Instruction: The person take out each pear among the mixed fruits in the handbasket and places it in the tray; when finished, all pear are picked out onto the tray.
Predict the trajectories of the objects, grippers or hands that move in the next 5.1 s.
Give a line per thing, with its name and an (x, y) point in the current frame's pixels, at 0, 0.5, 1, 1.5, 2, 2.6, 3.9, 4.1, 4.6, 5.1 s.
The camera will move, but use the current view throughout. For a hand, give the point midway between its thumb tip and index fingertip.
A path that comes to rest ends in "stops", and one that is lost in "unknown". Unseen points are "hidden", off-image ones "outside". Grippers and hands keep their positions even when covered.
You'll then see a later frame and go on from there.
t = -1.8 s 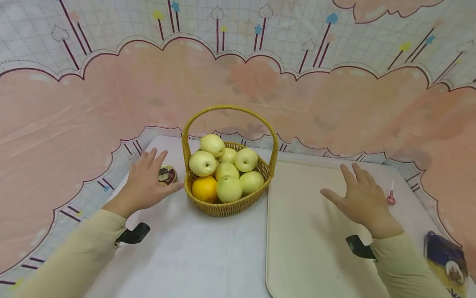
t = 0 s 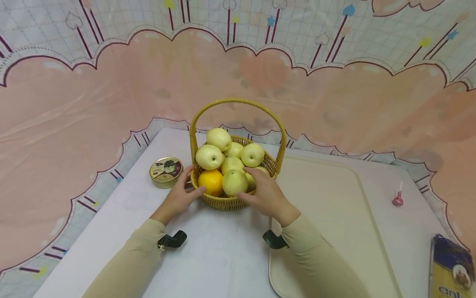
pale green pear: (234, 183) (235, 183) (235, 183) (235, 183) (247, 179) (276, 181) (304, 168) (303, 165) (299, 161) (293, 159)
right hand: (235, 181) (228, 180) (228, 180) (229, 180) (241, 178) (271, 181) (300, 165) (300, 162) (295, 157) (289, 155)

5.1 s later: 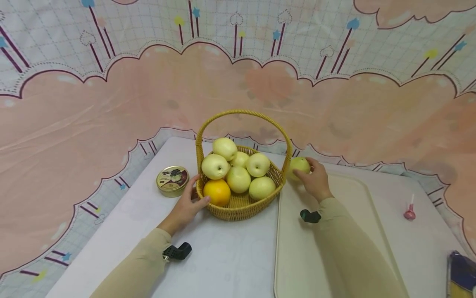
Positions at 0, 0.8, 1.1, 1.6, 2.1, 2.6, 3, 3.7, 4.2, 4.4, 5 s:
right hand: (295, 164) (290, 164) (291, 162) (292, 163) (299, 159) (295, 163) (283, 172) (240, 169) (218, 167) (214, 167) (208, 164)

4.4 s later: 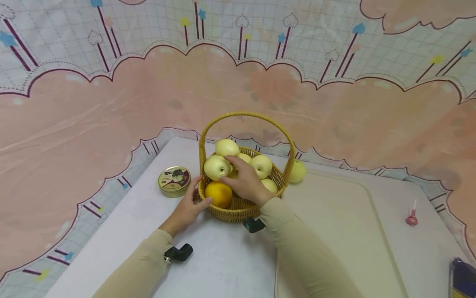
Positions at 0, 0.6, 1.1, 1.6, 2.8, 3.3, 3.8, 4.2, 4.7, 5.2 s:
pale yellow pear: (217, 168) (216, 168) (222, 169) (228, 174) (238, 187) (240, 191) (241, 193) (245, 191) (251, 191) (276, 188)
right hand: (217, 167) (211, 165) (217, 166) (224, 172) (231, 182) (233, 186) (234, 188) (238, 187) (247, 187) (272, 186)

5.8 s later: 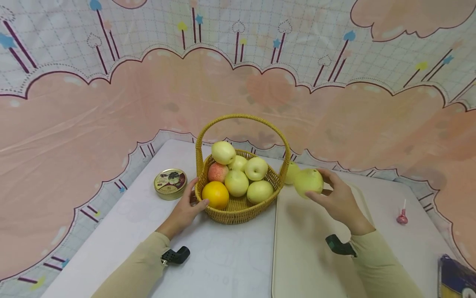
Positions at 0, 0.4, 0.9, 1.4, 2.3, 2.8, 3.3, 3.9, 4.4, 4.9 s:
pale yellow pear: (309, 183) (326, 180) (339, 177) (346, 178) (340, 182) (342, 182) (342, 182) (338, 181) (335, 180) (334, 180)
right hand: (305, 181) (324, 177) (336, 174) (344, 173) (339, 177) (340, 179) (340, 179) (337, 178) (333, 177) (340, 170)

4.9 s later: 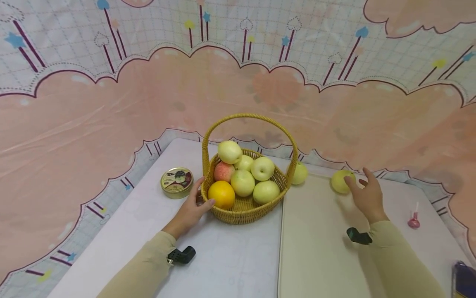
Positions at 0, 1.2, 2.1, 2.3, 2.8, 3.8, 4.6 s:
right hand: (349, 172) (296, 191) (258, 177) (256, 173) (257, 166) (255, 160) (252, 162)

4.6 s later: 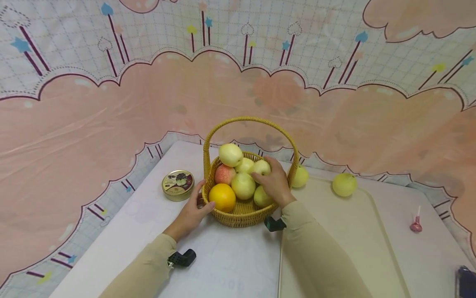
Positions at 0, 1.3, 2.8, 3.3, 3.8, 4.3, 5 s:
pale yellow pear: (262, 172) (267, 186) (246, 202) (245, 203) (244, 202) (249, 198) (287, 195)
right hand: (253, 164) (261, 183) (250, 194) (237, 195) (233, 197) (239, 192) (278, 189)

